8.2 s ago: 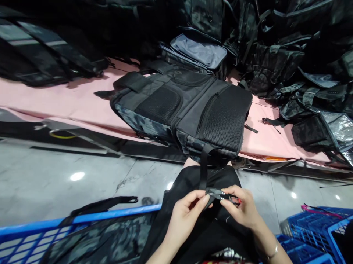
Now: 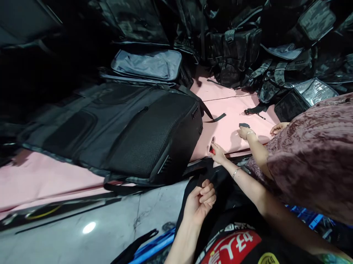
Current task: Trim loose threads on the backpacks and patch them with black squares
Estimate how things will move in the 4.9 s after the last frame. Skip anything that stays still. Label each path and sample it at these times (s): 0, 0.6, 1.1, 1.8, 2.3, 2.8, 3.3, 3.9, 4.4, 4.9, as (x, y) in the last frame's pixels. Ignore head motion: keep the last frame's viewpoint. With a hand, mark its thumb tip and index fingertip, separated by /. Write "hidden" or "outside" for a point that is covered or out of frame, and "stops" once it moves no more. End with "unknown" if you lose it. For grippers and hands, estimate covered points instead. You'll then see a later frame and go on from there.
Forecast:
small black square patch: (203, 185) (216, 181) (218, 185) (220, 185) (220, 188) (222, 191) stops
left hand: (208, 186)/(201, 188) (217, 184)/(216, 195) (215, 187)/(215, 186) (218, 189)/(218, 191) (219, 189)/(220, 191) (221, 192)/(221, 192) (221, 196)/(221, 195) (218, 192)/(218, 192) (221, 193)/(221, 192) (220, 193)/(221, 193)
right hand: (210, 153)/(209, 144) (216, 176)/(211, 181) (218, 179)/(220, 180) (224, 184)/(217, 181) (221, 187)/(217, 183) (224, 195)/(217, 186) (223, 198)/(216, 188) (222, 189)/(222, 187) (226, 189)/(219, 189) (226, 190)/(218, 190)

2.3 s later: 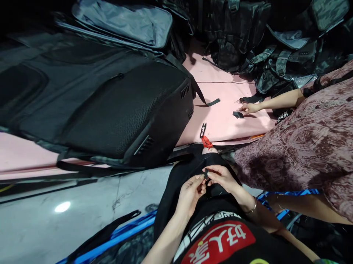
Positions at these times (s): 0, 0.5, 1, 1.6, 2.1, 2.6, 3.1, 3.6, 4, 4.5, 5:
small black square patch: (206, 175) (209, 178) (208, 181) (207, 179) (209, 181) (208, 181) (208, 178) (210, 176) (210, 176) (213, 182) (214, 187)
left hand: (205, 177)/(206, 178) (207, 180)/(206, 180) (207, 183)/(207, 183) (203, 180)/(204, 180) (207, 181)/(207, 179) (206, 181)/(207, 181) (206, 182)/(204, 184) (209, 184)/(207, 186) (208, 182)/(207, 178) (212, 187)/(211, 185) (214, 190)/(213, 189)
right hand: (207, 175)/(203, 171) (210, 183)/(203, 174) (209, 185)/(202, 176) (209, 177)/(208, 175) (213, 177)/(205, 177) (212, 178)/(204, 178) (210, 185)/(206, 172) (211, 181)/(205, 170) (211, 182)/(207, 169) (211, 188)/(208, 175) (212, 192)/(205, 184)

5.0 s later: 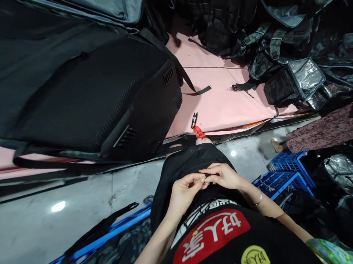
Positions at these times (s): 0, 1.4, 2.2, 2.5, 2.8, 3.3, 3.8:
small black square patch: (206, 176) (210, 181) (209, 183) (208, 183) (206, 176) (192, 175) (193, 177)
left hand: (206, 179)/(206, 178) (208, 184)/(208, 185) (208, 186)/(206, 186) (208, 185)/(206, 186) (206, 178)/(206, 181) (193, 173)/(191, 181) (193, 174)/(196, 182)
right hand: (204, 181)/(198, 174) (211, 180)/(209, 182) (211, 182)/(208, 184) (209, 180)/(208, 184) (204, 170)/(212, 178) (201, 167)/(196, 174) (193, 176)/(191, 174)

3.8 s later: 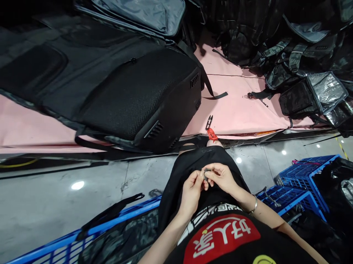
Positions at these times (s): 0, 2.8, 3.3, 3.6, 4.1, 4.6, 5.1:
small black square patch: (205, 176) hidden hidden hidden (239, 152) (220, 151) (211, 152)

